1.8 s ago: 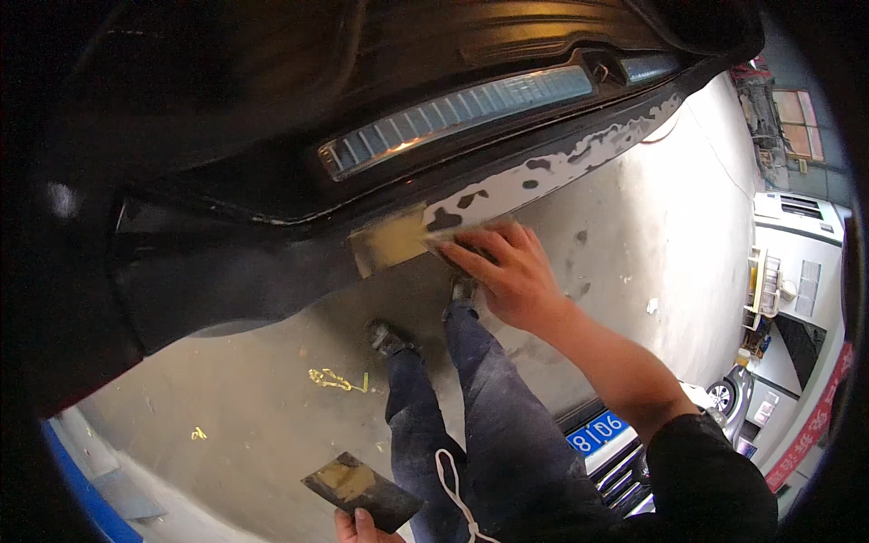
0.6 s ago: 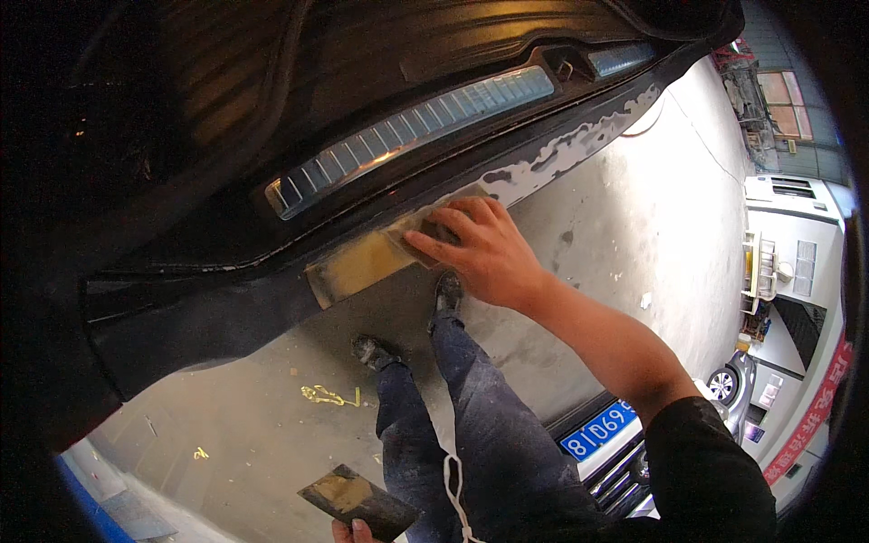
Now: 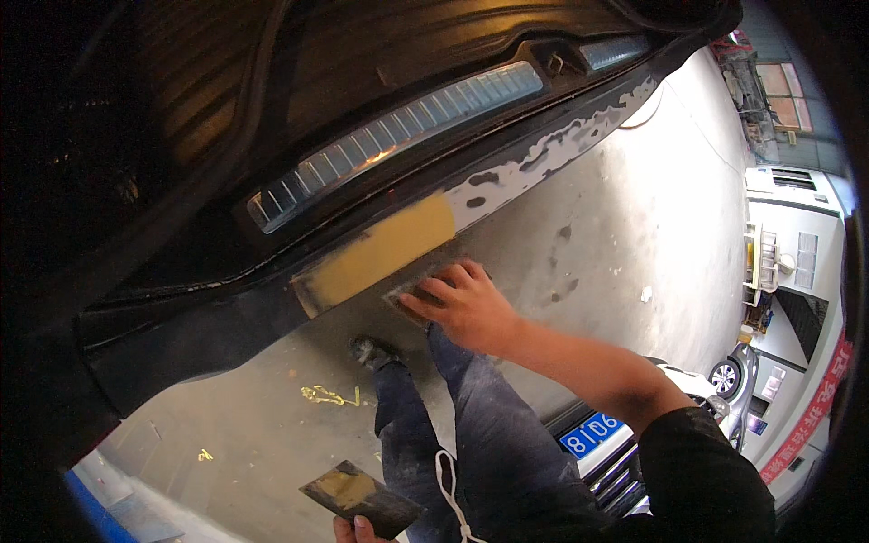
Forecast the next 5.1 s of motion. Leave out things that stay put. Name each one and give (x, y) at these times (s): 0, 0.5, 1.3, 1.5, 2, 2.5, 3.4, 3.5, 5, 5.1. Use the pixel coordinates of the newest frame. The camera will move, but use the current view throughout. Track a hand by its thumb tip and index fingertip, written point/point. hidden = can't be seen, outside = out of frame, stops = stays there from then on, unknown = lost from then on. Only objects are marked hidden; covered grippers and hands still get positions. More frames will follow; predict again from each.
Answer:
thin metal filler spreader: (428, 286) (446, 219) (458, 266) (482, 211) (462, 214) (506, 220) (483, 238) (499, 240) (559, 155) (557, 150)
dark metal plate with yellow filler: (363, 498) (365, 494) (368, 488) (379, 480) (390, 467) (397, 467) (425, 446) (423, 446) (463, 408) (461, 404)
left hand: (358, 517)/(351, 500) (373, 522)/(360, 501) (366, 507)/(360, 492) (376, 500)/(369, 483) (399, 488)/(384, 474) (396, 486)/(389, 475) (422, 465)/(416, 453) (423, 465)/(418, 455) (462, 427)/(453, 416) (460, 423)/(451, 410)
right hand: (447, 313)/(403, 300) (460, 249)/(418, 229) (483, 286)/(450, 264) (501, 240)/(461, 215) (477, 249)/(435, 226) (518, 249)/(485, 220) (498, 268)/(464, 245) (514, 266)/(484, 243) (571, 182)/(546, 157) (565, 175)/(542, 150)

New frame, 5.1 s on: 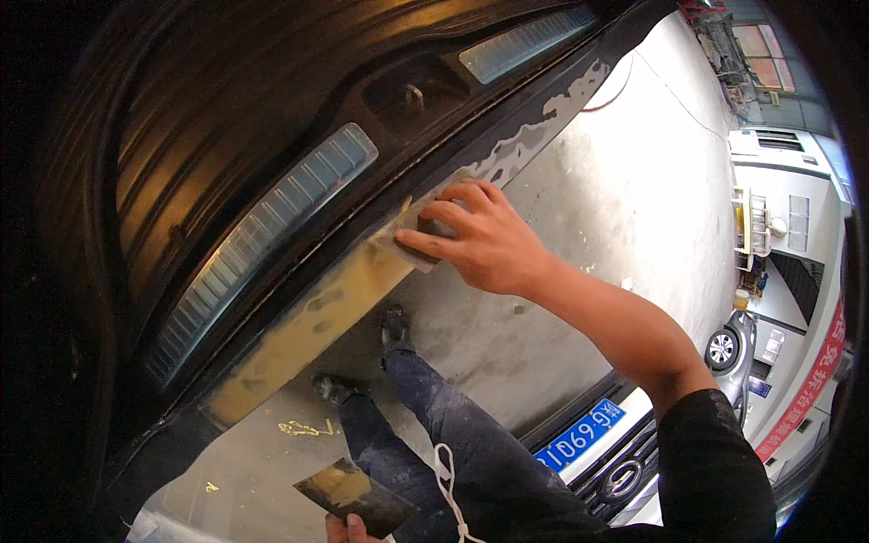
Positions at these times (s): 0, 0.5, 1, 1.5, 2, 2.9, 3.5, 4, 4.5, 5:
thin metal filler spreader: (432, 221) (409, 276) (466, 206) (427, 229) (487, 231) (480, 250) (505, 154) (501, 214) (524, 141) (506, 193)
dark metal plate with yellow filler: (354, 497) (364, 490) (366, 472) (371, 456) (397, 426) (419, 402) (437, 385) (458, 381) (477, 364) (483, 353)
left hand: (350, 515)/(347, 500) (361, 508)/(355, 491) (375, 487)/(353, 466) (381, 472)/(353, 448) (405, 440)/(366, 417) (431, 422)/(385, 397) (451, 400)/(407, 379) (472, 398)/(430, 376) (492, 380)/(449, 362) (500, 370)/(454, 350)
right hand: (451, 248)/(402, 235) (433, 305)/(384, 297) (486, 238)/(444, 218) (453, 263)/(404, 246) (510, 249)/(474, 230) (504, 277)/(462, 258) (523, 185)/(487, 162) (524, 248)/(485, 227) (541, 168)/(509, 142) (530, 232)/(491, 203)

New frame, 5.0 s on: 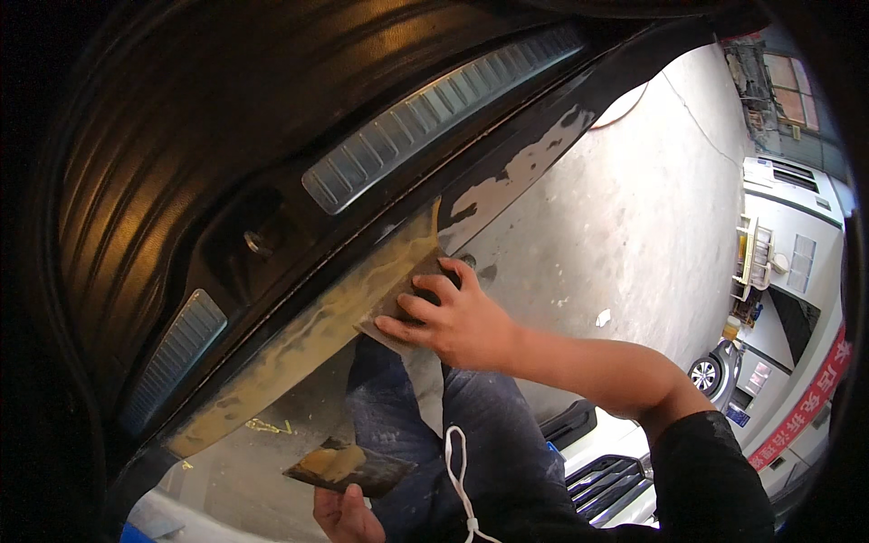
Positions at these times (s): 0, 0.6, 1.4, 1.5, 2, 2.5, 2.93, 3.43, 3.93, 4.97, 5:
thin metal filler spreader: (409, 299) (474, 225) (477, 276) (498, 256) (462, 209) (472, 270) (523, 176) (486, 204) (555, 207) (536, 217) (541, 210)
dark metal plate with yellow filler: (349, 467) (363, 459) (378, 451) (379, 450) (387, 444) (385, 441) (400, 435) (401, 438) (414, 433) (437, 422) (437, 420)
left hand: (354, 489)/(328, 456) (367, 477)/(334, 451) (384, 468)/(349, 442) (386, 465)/(352, 443) (395, 459)/(362, 435) (393, 458)/(359, 433) (408, 449)/(375, 424) (410, 456)/(387, 433) (423, 451)/(401, 430) (443, 442)/(420, 417) (440, 441)/(418, 416)
right hand: (436, 338)/(378, 322) (494, 257)/(449, 232) (498, 299)/(461, 280) (515, 277)/(483, 254) (486, 244)/(439, 226) (494, 299)/(458, 279) (538, 201)/(504, 184) (509, 238)/(466, 220) (570, 221)/(550, 202) (553, 238)/(525, 224) (558, 233)/(531, 219)

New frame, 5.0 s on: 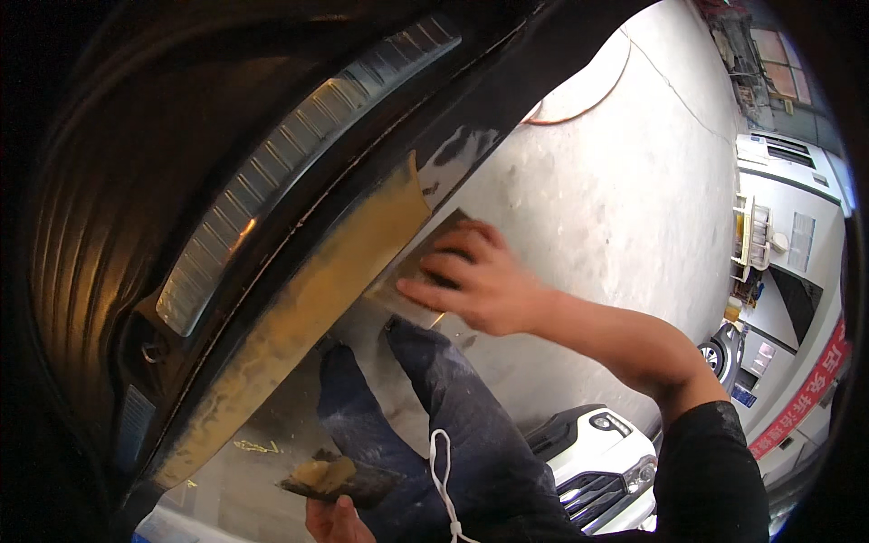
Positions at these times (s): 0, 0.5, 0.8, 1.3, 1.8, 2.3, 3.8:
thin metal filler spreader: (424, 269) (421, 187) (403, 230) (474, 199) (427, 172) (489, 237) (469, 181)
dark metal plate with yellow filler: (339, 478) (349, 473) (355, 472) (364, 466) (372, 459) (354, 425) (394, 437)
left hand: (341, 498)/(323, 473) (350, 491)/(329, 468) (360, 489)/(341, 467) (371, 485)/(350, 459) (378, 477)/(356, 450) (361, 440)/(333, 413) (387, 458)/(380, 430)
right hand: (454, 290)/(401, 288) (446, 202)/(382, 207) (434, 264)/(382, 253) (493, 227)/(450, 209) (454, 197)/(404, 184) (507, 255)/(472, 240) (509, 196)/(475, 171)

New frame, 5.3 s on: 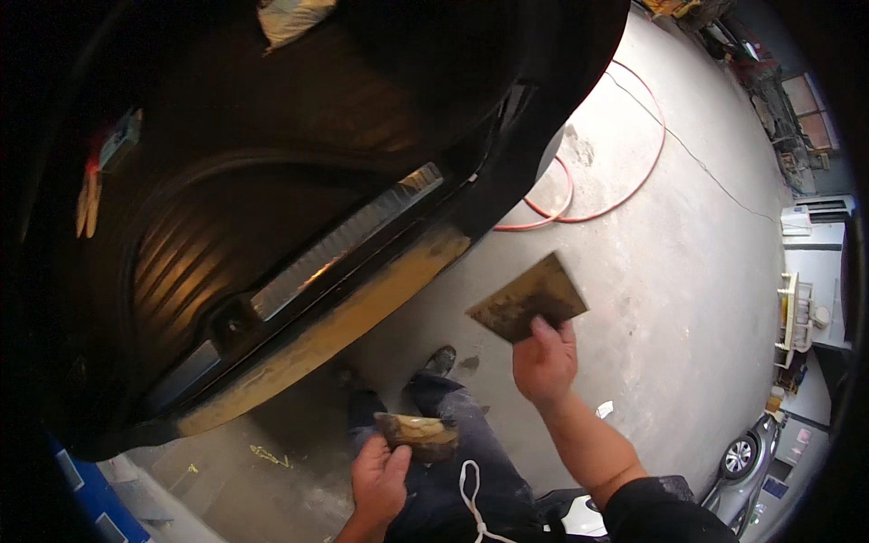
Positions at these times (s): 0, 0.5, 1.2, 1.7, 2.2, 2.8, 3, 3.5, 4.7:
thin metal filler spreader: (530, 299) (456, 455) outside (208, 495) (194, 429) (193, 420) (195, 421) (205, 438) (203, 421)
dark metal plate with yellow filler: (417, 437) (332, 498) (175, 537) (196, 538) (200, 521) (210, 514) (214, 516) (215, 516) (225, 518)
left hand: (404, 448)/(405, 425) (315, 513)/(314, 489) outside outside/(189, 530) (197, 526)/(196, 516) (206, 518)/(207, 509) (209, 519)/(210, 510) (211, 519)/(214, 513) (221, 522)/(223, 516)
right hand: (534, 326)/(536, 286) (468, 474)/(442, 458) outside (211, 491)/(203, 482) (202, 440)/(182, 426) (204, 434)/(182, 418) (205, 438)/(185, 419) (214, 448)/(193, 432) (216, 434)/(193, 421)

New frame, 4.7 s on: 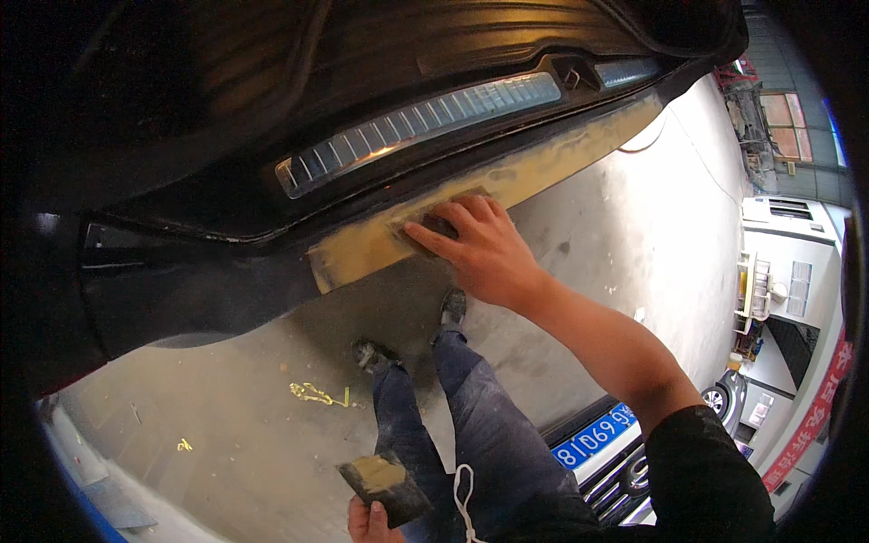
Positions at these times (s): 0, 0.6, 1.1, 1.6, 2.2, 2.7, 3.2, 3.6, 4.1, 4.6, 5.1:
thin metal filler spreader: (441, 223) (415, 272) (467, 211) (433, 241) (494, 201) (467, 238) (532, 188) (498, 194) (548, 204) (524, 177) (572, 205)
dark metal plate with yellow filler: (384, 490) (398, 484) (404, 479) (412, 473) (421, 468) (438, 461) (459, 445) (471, 430) (474, 424) (492, 407) (513, 386)
left hand: (378, 503)/(376, 487) (390, 499)/(390, 484) (399, 495)/(391, 477) (407, 489)/(401, 471) (415, 483)/(408, 466) (431, 474)/(430, 461) (452, 460)/(448, 441) (467, 445)/(462, 428) (470, 439)/(466, 418) (495, 421)/(481, 402) (521, 393)/(493, 378)
right hand: (452, 255)/(410, 227) (419, 308)/(381, 286) (476, 240)/(440, 213) (441, 280)/(405, 253) (505, 229)/(470, 201) (482, 267)/(444, 247) (540, 212)/(514, 185) (508, 226)/(480, 200) (564, 229)/(544, 200) (536, 207)/(511, 180) (581, 224)/(564, 201)

